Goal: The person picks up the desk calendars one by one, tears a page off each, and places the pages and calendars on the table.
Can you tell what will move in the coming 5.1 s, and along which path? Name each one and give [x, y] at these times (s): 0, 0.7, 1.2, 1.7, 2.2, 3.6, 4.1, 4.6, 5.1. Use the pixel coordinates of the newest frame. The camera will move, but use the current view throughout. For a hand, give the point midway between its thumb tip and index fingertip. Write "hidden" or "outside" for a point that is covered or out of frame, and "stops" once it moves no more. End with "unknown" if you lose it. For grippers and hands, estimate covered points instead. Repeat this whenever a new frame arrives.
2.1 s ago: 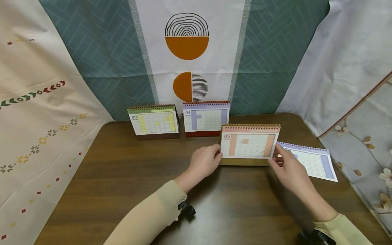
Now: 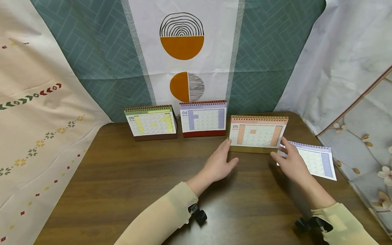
desk calendar with tan base: [257, 134] [256, 126] [256, 120] [255, 117] stops
left hand: [232, 148] [234, 140] [236, 135] [237, 132] [236, 132] [209, 135] [193, 131] [184, 130] [181, 128]
right hand: [274, 144] [274, 132] [273, 126] [272, 123] [273, 123] [246, 128] [234, 130] [226, 128] [221, 129]

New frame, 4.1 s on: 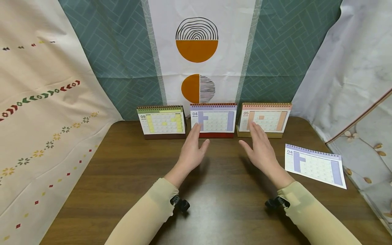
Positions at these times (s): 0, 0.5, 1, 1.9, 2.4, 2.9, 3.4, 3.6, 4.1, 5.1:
desk calendar with red base: [213, 120] [213, 120] [213, 120] [213, 120] [213, 121] [213, 123] [212, 126] [212, 127] [211, 130] [210, 133]
purple April calendar page: [213, 120] [213, 120] [213, 120] [213, 120] [213, 120] [213, 121] [212, 125] [212, 126] [211, 129] [210, 130]
left hand: [203, 132] [194, 130] [191, 128] [192, 128] [192, 129] [193, 132] [192, 136] [192, 138] [191, 141] [188, 144]
right hand: [244, 132] [236, 130] [231, 131] [231, 130] [231, 130] [230, 132] [230, 135] [229, 136] [229, 139] [231, 142]

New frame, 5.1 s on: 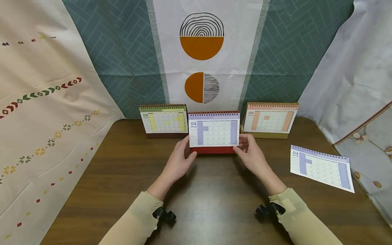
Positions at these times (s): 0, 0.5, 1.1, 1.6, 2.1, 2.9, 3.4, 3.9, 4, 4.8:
right hand: [235, 142] [236, 143] [235, 141] [235, 141] [234, 141] [212, 141] [201, 139] [202, 139] [202, 139] [205, 134]

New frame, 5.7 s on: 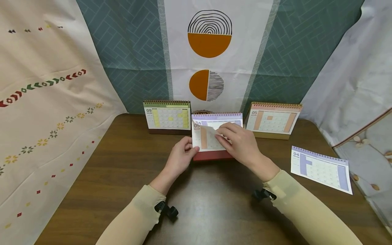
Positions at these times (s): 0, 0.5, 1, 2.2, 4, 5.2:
purple April calendar page: [217, 125] [217, 115] [221, 111] [259, 95] [303, 96] [323, 139]
right hand: [215, 136] [222, 120] [228, 109] [270, 82] [321, 84] [328, 129]

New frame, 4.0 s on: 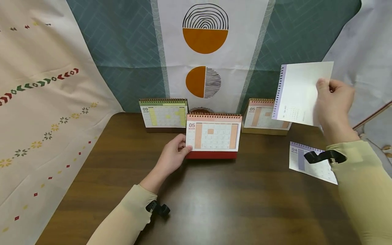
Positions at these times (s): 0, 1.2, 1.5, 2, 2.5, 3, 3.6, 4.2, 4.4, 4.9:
purple April calendar page: [301, 93] [322, 136] [320, 137] [316, 146] [318, 153] [317, 156] [316, 162] [318, 169] stops
right hand: [320, 80] [327, 126] [322, 130] [317, 145] [306, 160] [302, 169] [300, 167] [251, 144] [243, 141] [236, 137]

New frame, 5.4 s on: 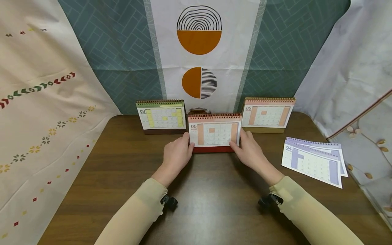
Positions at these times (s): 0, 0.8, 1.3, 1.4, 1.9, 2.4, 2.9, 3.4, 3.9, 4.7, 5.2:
desk calendar with red base: [214, 133] [214, 134] [215, 134] [215, 133] [215, 130] [214, 126] [213, 123] [213, 118] [214, 116] stops
left hand: [189, 143] [190, 141] [192, 143] [192, 143] [191, 139] [191, 134] [190, 130] [192, 126] stops
right hand: [233, 136] [237, 143] [235, 144] [235, 143] [233, 139] [231, 136] [231, 131] [231, 127] stops

